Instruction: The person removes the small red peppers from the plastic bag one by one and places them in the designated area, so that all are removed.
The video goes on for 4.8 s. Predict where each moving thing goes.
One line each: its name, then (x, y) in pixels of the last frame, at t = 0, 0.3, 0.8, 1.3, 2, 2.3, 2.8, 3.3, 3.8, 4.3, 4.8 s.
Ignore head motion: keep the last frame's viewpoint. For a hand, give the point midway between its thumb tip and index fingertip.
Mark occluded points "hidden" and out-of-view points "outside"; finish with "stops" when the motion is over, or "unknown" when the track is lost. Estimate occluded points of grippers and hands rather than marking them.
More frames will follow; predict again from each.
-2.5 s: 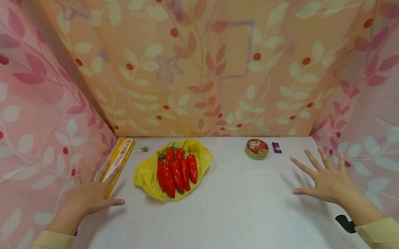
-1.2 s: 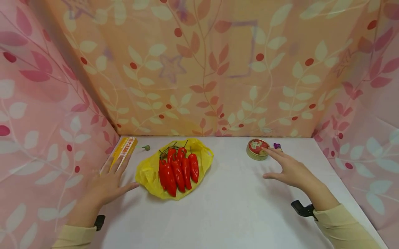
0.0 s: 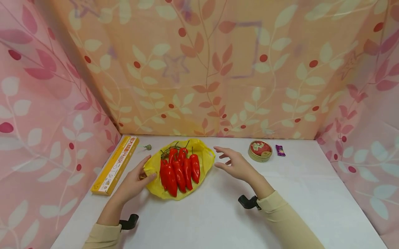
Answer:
red pepper: (195, 168) (195, 168) (195, 168) (196, 169) (198, 168) (197, 168) (220, 169) (256, 173) (287, 181) (302, 189) (305, 189)
right hand: (213, 157) (201, 156) (190, 157) (191, 161) (192, 161) (192, 160) (216, 161) (253, 165) (284, 173) (300, 180) (305, 176)

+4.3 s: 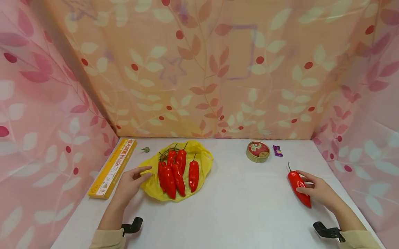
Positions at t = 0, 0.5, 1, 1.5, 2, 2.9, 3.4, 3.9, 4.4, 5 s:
red pepper: (194, 176) (194, 176) (194, 176) (194, 176) (194, 176) (194, 176) (195, 176) (199, 171) (214, 173) (241, 173)
right hand: (297, 180) (302, 175) (281, 164) (251, 160) (221, 156) (191, 164) (187, 167) (191, 165) (204, 167) (233, 163)

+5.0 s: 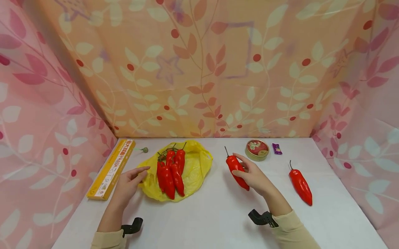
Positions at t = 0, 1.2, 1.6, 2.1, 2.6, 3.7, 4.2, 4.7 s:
red pepper: (238, 172) (288, 183) (289, 185) (290, 187) hidden (290, 186) stops
right hand: (232, 162) (286, 173) (287, 175) (288, 171) (260, 159) (189, 165) (173, 170) (171, 176)

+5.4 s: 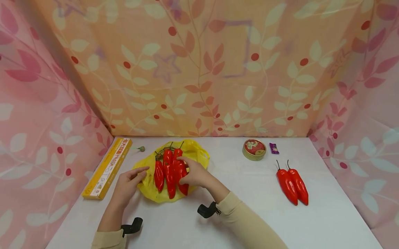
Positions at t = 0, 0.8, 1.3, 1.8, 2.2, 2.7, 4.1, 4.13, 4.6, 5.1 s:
red pepper: (181, 177) (213, 176) (233, 179) (253, 180) (265, 181) (275, 186) (279, 189) stops
right hand: (176, 172) (208, 166) (230, 169) (251, 170) (264, 172) (273, 177) (260, 169) (258, 168) (220, 160) (186, 160)

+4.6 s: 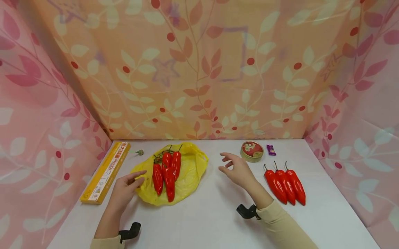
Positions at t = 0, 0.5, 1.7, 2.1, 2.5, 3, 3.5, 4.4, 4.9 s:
red pepper: (170, 185) (170, 185) (172, 181) (179, 177) (200, 175) (230, 172) (255, 181) (264, 185) (264, 185)
right hand: (218, 162) (185, 162) (167, 170) (174, 166) (193, 166) (225, 166) (251, 172) (262, 177) (261, 175)

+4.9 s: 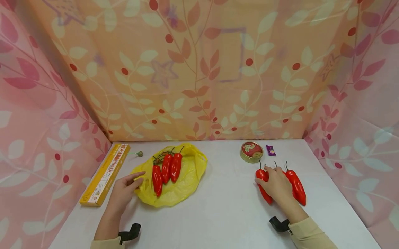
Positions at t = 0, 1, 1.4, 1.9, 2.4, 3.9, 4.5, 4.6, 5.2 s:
red pepper: (176, 167) (176, 167) (176, 167) (176, 167) (175, 166) (193, 172) (228, 173) (232, 173) (251, 182)
right hand: (261, 176) (220, 159) (200, 155) (176, 155) (172, 156) (189, 159) (224, 163) (228, 164) (248, 171)

